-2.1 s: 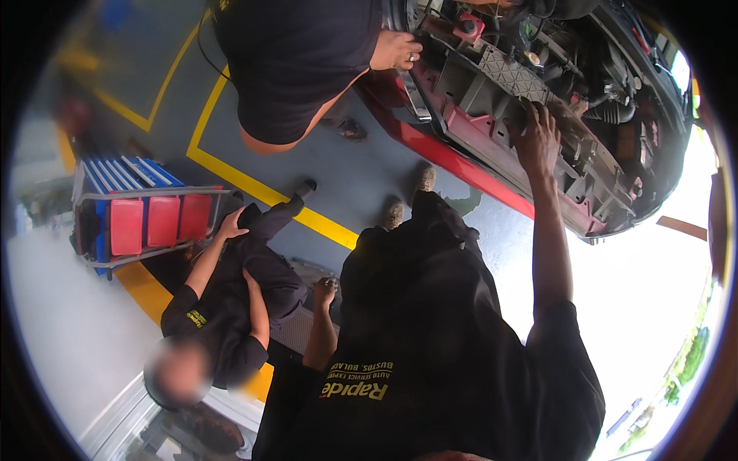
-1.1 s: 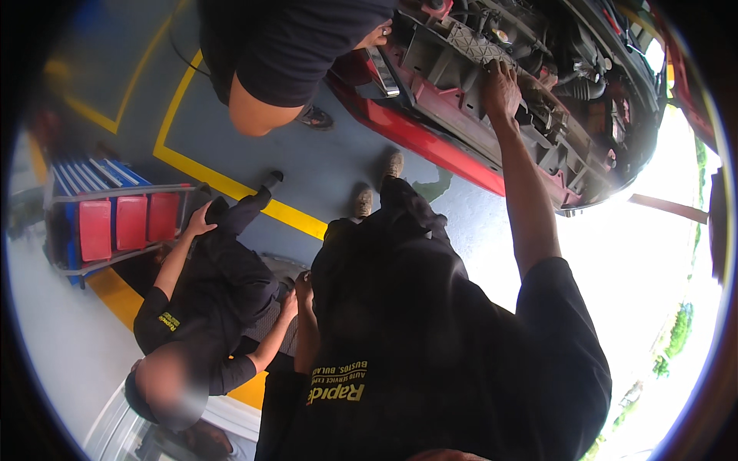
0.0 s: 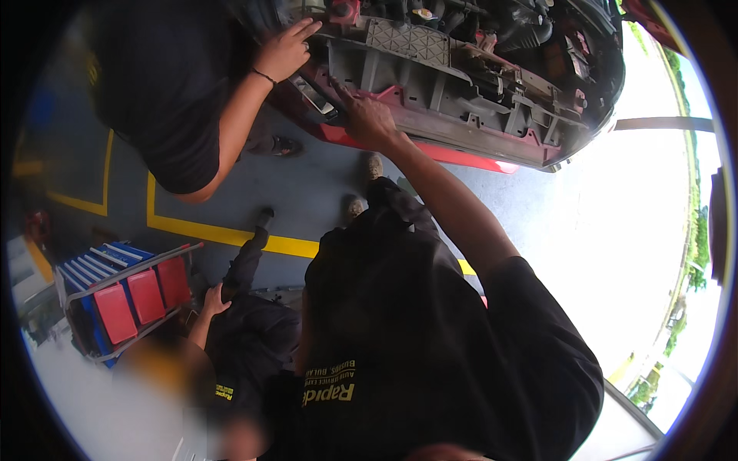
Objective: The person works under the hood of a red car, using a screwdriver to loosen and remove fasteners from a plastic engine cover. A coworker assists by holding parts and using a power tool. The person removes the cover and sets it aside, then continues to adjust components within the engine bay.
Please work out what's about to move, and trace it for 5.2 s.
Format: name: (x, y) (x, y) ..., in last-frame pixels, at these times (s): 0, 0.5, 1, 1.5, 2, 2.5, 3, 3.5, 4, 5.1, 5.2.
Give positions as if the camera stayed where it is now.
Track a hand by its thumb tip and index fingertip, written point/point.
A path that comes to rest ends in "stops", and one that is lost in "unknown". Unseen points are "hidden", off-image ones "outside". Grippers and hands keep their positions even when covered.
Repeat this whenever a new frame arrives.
dusty grey plastic engine cover: (452, 88) (452, 88) (452, 88) (456, 93) (446, 103) (447, 106) (453, 107) (453, 108) (453, 106) (459, 101) (459, 101)
left hand: (235, 299)/(223, 272) (234, 283)/(218, 257) (258, 291)/(244, 279) (296, 243)/(292, 240) (350, 113)/(347, 120) (322, 76)/(309, 87) (321, 84)/(311, 97) (325, 75)/(313, 97) (323, 79)/(318, 99) (345, 83)/(333, 82) (347, 89)/(333, 80)
right hand: (353, 116)/(344, 79) (316, 99)/(322, 79) (315, 93)/(326, 81) (435, 96)/(440, 79) (457, 105)/(460, 81) (461, 105)/(462, 87) (464, 110)/(462, 97) (464, 107)/(461, 94) (467, 101)/(456, 78) (470, 94)/(468, 79) (471, 95)/(468, 79)

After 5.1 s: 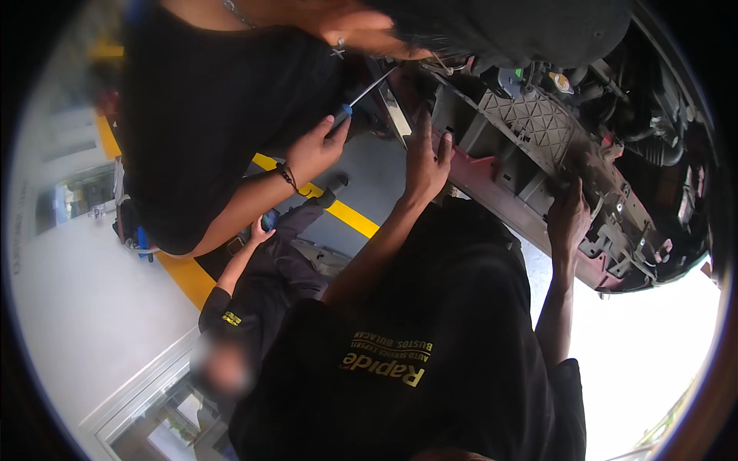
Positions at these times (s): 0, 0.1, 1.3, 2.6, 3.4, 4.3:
dusty grey plastic engine cover: (556, 184) (555, 184) (570, 163) (567, 183) (562, 179) (594, 204)
left hand: (446, 126)/(435, 116) (444, 138)/(434, 119) (370, 270)/(367, 265) (290, 238)/(275, 211) (514, 255)/(512, 243) (636, 250)/(639, 247)
right hand: (567, 191)/(573, 174) (567, 193)/(573, 174) (578, 171)/(583, 143) (544, 210)/(562, 185) (558, 312)/(565, 304) (538, 329)/(540, 321)

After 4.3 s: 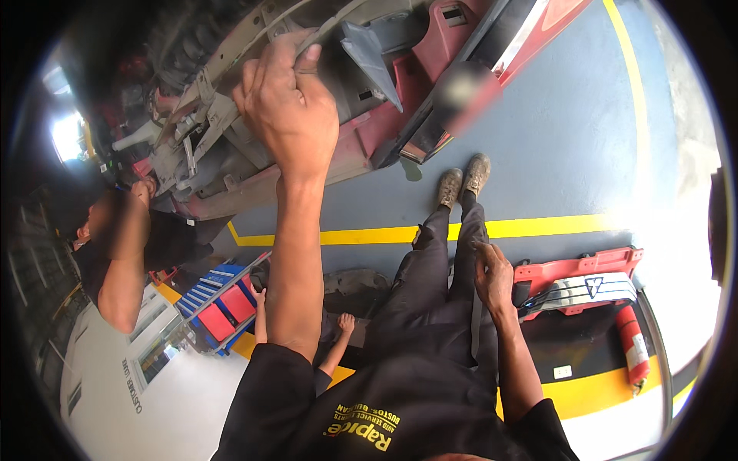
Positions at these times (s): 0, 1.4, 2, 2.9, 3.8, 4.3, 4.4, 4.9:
dusty grey plastic engine cover: (217, 129) (226, 94) (219, 99) (231, 138) (221, 147) (218, 159) (218, 156) (209, 141)
left hand: (307, 46)/(306, 34) (329, 113)/(340, 95) (328, 117)/(344, 95) (333, 132)/(335, 130) (348, 142)/(345, 131) (355, 146)/(331, 127) (342, 146)/(318, 128) (341, 189)/(317, 164)
right hand: (481, 256)/(477, 243) (432, 246)/(432, 238) (431, 240)/(433, 234) (438, 228)/(441, 223) (412, 95)/(396, 45) (408, 94)/(406, 38) (424, 85)/(424, 42) (457, 43)/(430, 30)

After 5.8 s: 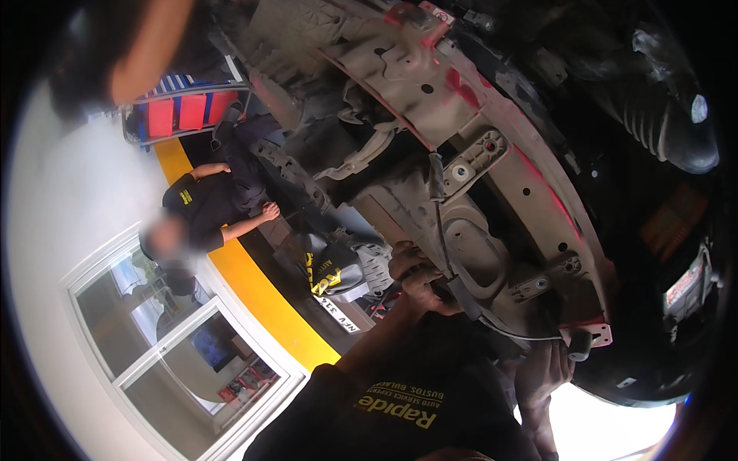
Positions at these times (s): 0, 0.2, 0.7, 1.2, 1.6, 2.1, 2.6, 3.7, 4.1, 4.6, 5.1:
dusty grey plastic engine cover: (386, 202) (413, 186) (430, 167) (433, 139) (431, 141) (417, 160) (400, 182) (409, 186) (405, 187) (400, 192) (400, 194)
left hand: (456, 291)/(431, 263) (435, 247)/(408, 231) (407, 217)/(375, 195) (395, 290)/(393, 287) (392, 288)/(393, 285) (416, 268)/(418, 263) (448, 273)/(444, 266) (452, 255)/(448, 248) stops
right hand: (538, 344)/(543, 332) (546, 338)/(550, 323) (565, 315)/(566, 301) (576, 294)/(578, 284) (574, 291)/(576, 280) (562, 291)/(562, 273) (557, 295)/(558, 275) (524, 306)/(545, 282) (527, 309)/(544, 284) (526, 310)/(544, 286) (517, 309)/(542, 285)

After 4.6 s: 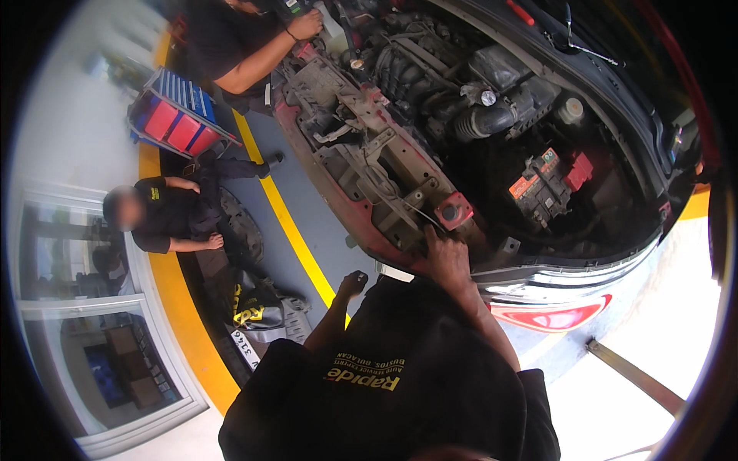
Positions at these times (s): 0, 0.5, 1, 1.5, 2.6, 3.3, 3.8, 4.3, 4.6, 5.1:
left hand: (368, 275)/(365, 274) (370, 273)/(367, 273) (370, 273)/(367, 272) (370, 275)/(367, 274) (366, 272)/(365, 272) (411, 245)/(403, 236) (417, 244)/(411, 236) (413, 247)/(409, 238) (411, 254)/(406, 241) (427, 250)/(438, 245)
right hand: (423, 255)/(430, 225) (416, 251)/(428, 225) (418, 256)/(432, 226) (417, 256)/(433, 226) (416, 251)/(428, 224) (540, 254)/(546, 249) (537, 252)/(543, 245) stops

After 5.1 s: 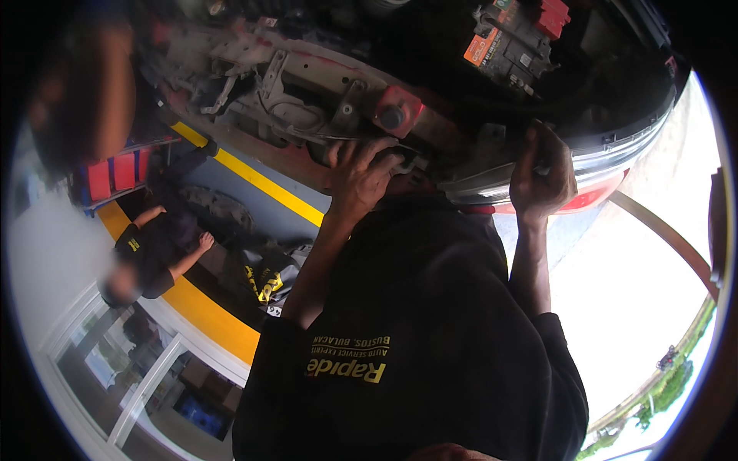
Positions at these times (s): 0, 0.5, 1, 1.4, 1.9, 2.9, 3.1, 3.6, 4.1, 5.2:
left hand: (390, 167)/(399, 157) (396, 176)/(400, 165) (404, 187)/(406, 170) (407, 188)/(406, 169) (374, 121)/(354, 89) (370, 109)/(345, 70) (369, 112)/(341, 75) (361, 110)/(333, 80) (421, 179)/(423, 150) (400, 192)/(422, 170)
right hand: (529, 132)/(535, 121) (531, 134)/(537, 124) (534, 136)/(539, 126) (532, 134)/(536, 123) (526, 121)/(532, 112) (523, 119)/(527, 110) (523, 118)/(527, 110) (517, 122)/(522, 117) (519, 125)/(523, 117) (537, 144)/(543, 140)

